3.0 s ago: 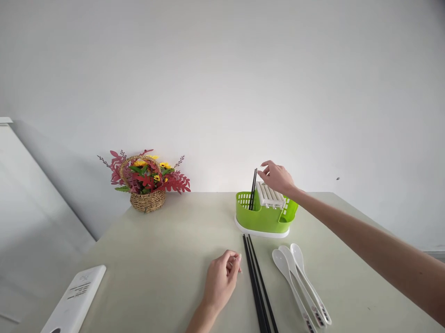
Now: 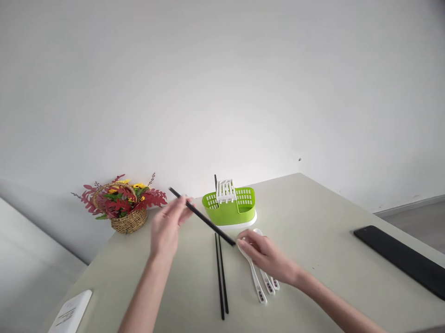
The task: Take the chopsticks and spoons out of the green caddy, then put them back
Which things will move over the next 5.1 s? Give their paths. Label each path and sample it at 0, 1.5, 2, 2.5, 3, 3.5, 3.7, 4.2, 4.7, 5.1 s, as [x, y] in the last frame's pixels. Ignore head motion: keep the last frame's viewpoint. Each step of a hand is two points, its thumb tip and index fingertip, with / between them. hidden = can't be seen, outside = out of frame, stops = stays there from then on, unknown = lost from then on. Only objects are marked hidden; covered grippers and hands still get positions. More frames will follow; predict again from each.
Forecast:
pair of black chopsticks: [202, 216] [213, 190] stops
pair of black chopsticks: [221, 276] [224, 275] [194, 268] [173, 203] [206, 190] stops
white plastic spoon: [268, 261] [268, 261] [268, 261] [268, 261] [268, 261] [268, 261] [268, 261] [269, 248] [258, 277] [192, 234]
left hand: [188, 199]/[189, 199] [223, 245]/[216, 248] [195, 269]/[199, 272] [173, 202]/[173, 200] [209, 190]/[207, 190] [188, 198]/[193, 200] [190, 218]/[194, 224] [200, 250]/[206, 257] [225, 268]/[230, 267] [173, 240]/[181, 249]
right hand: [242, 241]/[242, 249] [285, 245]/[286, 252] [284, 250]/[286, 255] [285, 247]/[287, 254] [285, 242]/[286, 252] [286, 240]/[286, 250] [284, 241]/[284, 250] [270, 254]/[275, 261] [254, 277]/[270, 292] [279, 265]/[277, 267]

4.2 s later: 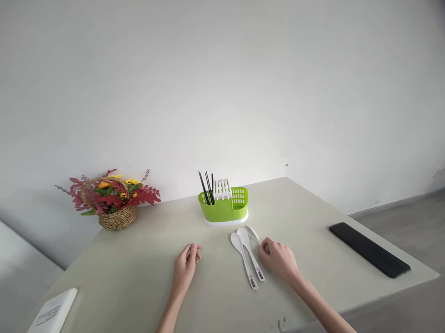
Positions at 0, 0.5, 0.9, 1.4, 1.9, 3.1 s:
white plastic spoon: [260, 243] [252, 266] [192, 228] [200, 196] [210, 202] [209, 204]
left hand: [197, 245]/[202, 252] [224, 257]/[227, 258] [176, 232]/[182, 241] [189, 202]/[196, 194] [205, 206]/[210, 201] [227, 249]/[227, 250]
right hand: [261, 249]/[265, 255] [249, 266]/[262, 279] [271, 255]/[268, 259] [279, 255]/[277, 262] [278, 256]/[276, 263] [255, 258]/[258, 269]

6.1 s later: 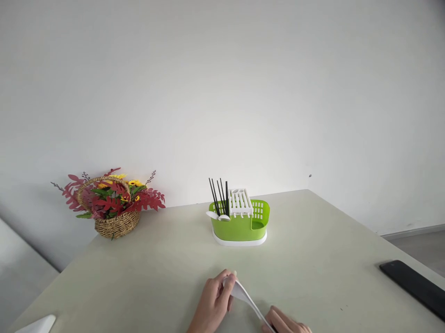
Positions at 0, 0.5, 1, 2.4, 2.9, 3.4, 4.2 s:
green utensil caddy: [240, 222] [240, 222] [240, 222] [240, 222] [240, 222] [240, 222] [248, 217]
white plastic spoon: [250, 302] [250, 287] [222, 255] [203, 202] [215, 209] [216, 215] [216, 215]
left hand: [237, 275]/[239, 296] [223, 263]/[230, 280] [204, 253]/[208, 268] [192, 197]/[194, 200] [209, 204]/[211, 206] [197, 226]/[203, 231] [214, 259]/[217, 269]

